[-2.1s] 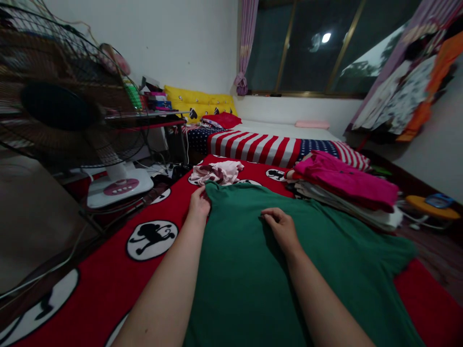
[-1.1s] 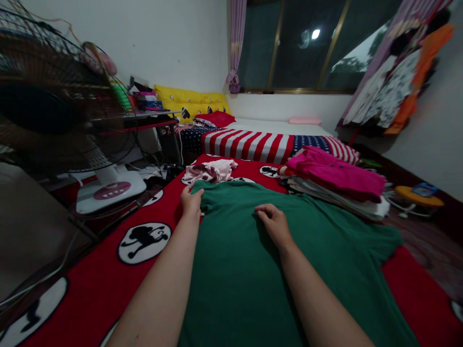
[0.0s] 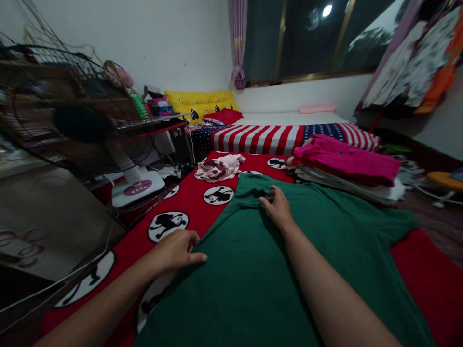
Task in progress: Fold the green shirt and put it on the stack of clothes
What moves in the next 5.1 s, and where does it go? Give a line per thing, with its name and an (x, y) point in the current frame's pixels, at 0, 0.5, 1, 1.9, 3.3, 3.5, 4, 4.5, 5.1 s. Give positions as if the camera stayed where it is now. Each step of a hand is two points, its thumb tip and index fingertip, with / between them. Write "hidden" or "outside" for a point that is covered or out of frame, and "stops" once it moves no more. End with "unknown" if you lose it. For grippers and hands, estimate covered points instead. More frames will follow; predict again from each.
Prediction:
green T-shirt: (271, 255) (273, 262) (284, 257) (298, 250) (295, 235) stops
left hand: (205, 256)/(197, 250) (182, 299)/(180, 292) (233, 308)/(234, 289) (303, 330)/(309, 318) (280, 220)/(272, 203) stops
right hand: (261, 197)/(269, 185) (254, 200)/(255, 193) unknown

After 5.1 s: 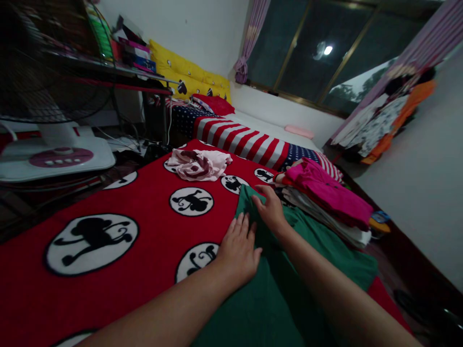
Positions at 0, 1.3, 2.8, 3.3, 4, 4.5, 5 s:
green T-shirt: (279, 270) (285, 311) (279, 339) outside (277, 304) (272, 282) outside
left hand: (263, 248)/(255, 223) (260, 247)/(255, 224) (288, 243)/(297, 235) (285, 224)/(290, 220) (270, 232)/(278, 219) (267, 225)/(270, 206) (274, 229)/(268, 212)
right hand: (252, 197)/(252, 188) (349, 254)/(367, 261) unknown

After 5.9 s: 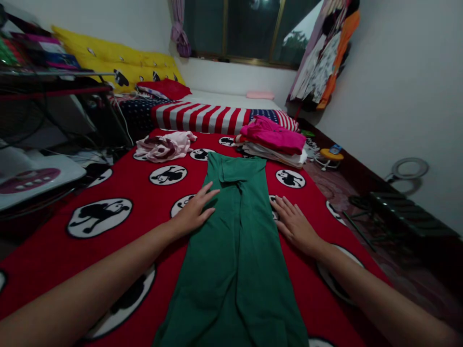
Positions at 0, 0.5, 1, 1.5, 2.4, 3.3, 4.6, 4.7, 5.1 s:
green T-shirt: (235, 241) (235, 241) (240, 236) (241, 208) (238, 214) (241, 210) (242, 203) stops
left hand: (213, 209)/(220, 192) (173, 330)/(209, 321) (204, 293)/(216, 276) (217, 203)/(220, 200) (228, 169)/(217, 164) (223, 198)/(227, 195) (226, 175)/(227, 162) (225, 176)/(225, 162) (229, 178)/(230, 161)
right hand: (275, 221)/(270, 203) (278, 305)/(254, 279) (280, 281)/(265, 284) (272, 212)/(273, 199) unknown

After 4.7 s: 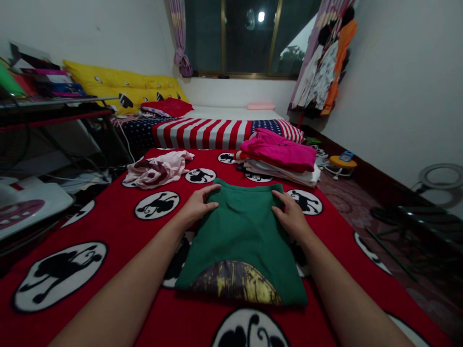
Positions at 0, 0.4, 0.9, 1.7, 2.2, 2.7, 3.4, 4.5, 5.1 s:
green T-shirt: (244, 241) (247, 243) (247, 243) (243, 242) (242, 242) (243, 241) (243, 231) (253, 169) (252, 222)
left hand: (222, 206)/(222, 187) (228, 208)/(228, 187) (248, 230)/(232, 203) (212, 199)/(213, 188) (212, 199)/(217, 193) (222, 200)/(223, 189) (213, 200)/(211, 188) (189, 184)/(197, 182) (198, 189)/(205, 190)
right hand: (274, 205)/(270, 191) (270, 204)/(268, 190) (256, 215)/(261, 196) (279, 206)/(278, 194) (278, 205)/(274, 194) (265, 203)/(265, 188) (229, 313)/(215, 256) (285, 124)/(274, 137) (232, 250)/(228, 241)

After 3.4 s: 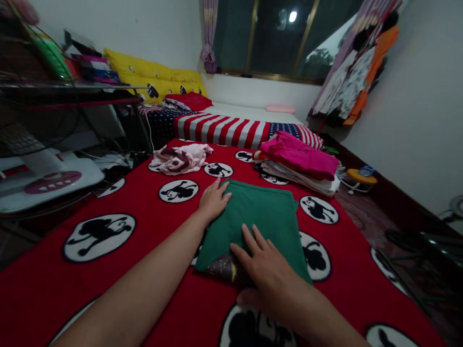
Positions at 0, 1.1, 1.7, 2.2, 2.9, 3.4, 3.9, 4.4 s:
green T-shirt: (257, 227) (278, 169) (270, 219) (276, 218) (277, 218) (267, 216) (287, 179) (300, 155)
left hand: (230, 193)/(228, 182) (210, 175)/(217, 174) (219, 181)/(224, 183) (262, 217)/(257, 207) (227, 196)/(229, 196) stops
right hand: (240, 296)/(230, 245) (319, 128)/(304, 140) (247, 241)/(245, 232) (269, 213)/(272, 214) (315, 213)/(326, 213) (295, 202)/(298, 191) unknown

